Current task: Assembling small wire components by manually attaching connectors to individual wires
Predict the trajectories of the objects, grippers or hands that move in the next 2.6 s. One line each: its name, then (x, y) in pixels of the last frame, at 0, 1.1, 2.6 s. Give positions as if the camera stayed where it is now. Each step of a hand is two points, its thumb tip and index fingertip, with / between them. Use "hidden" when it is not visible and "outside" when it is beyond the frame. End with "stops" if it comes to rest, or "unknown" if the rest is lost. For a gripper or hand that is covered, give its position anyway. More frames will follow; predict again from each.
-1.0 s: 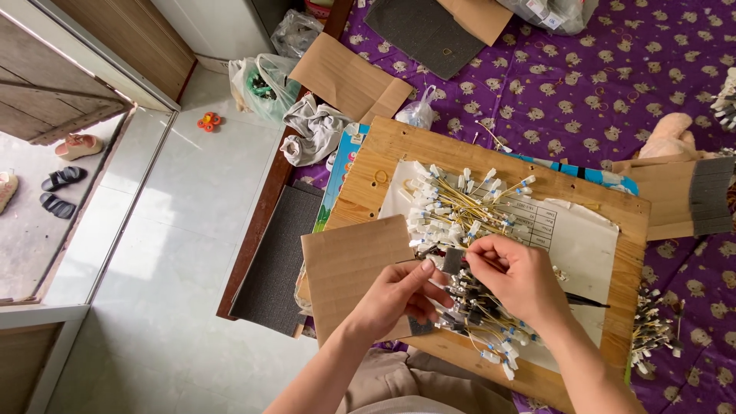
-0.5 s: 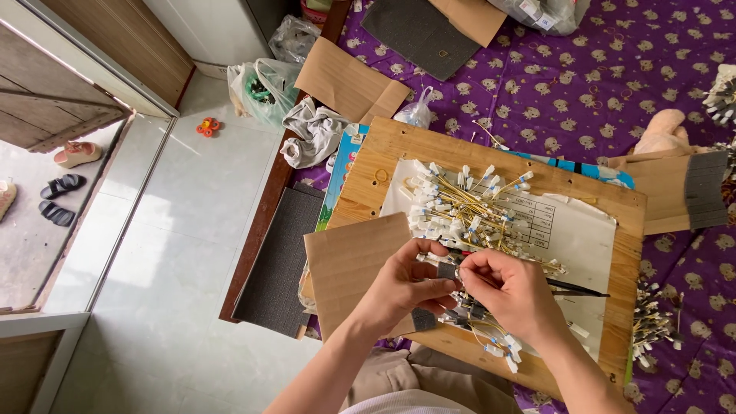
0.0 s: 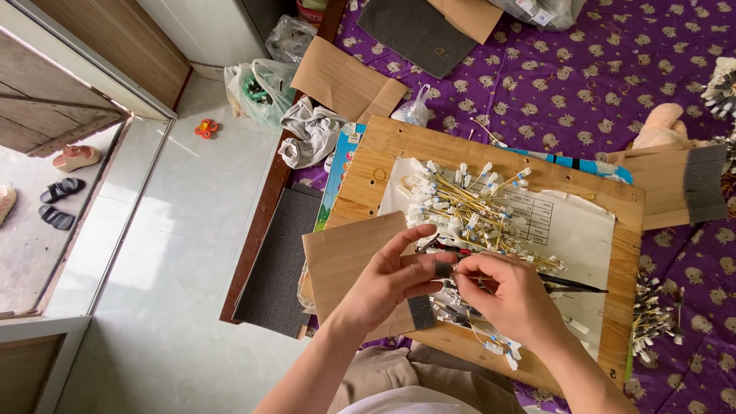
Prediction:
left hand: (432, 265)/(434, 232) (414, 279)/(407, 261) (396, 261)/(374, 258)
right hand: (461, 278)/(460, 285) (498, 303)/(488, 285) (454, 239)/(448, 212)

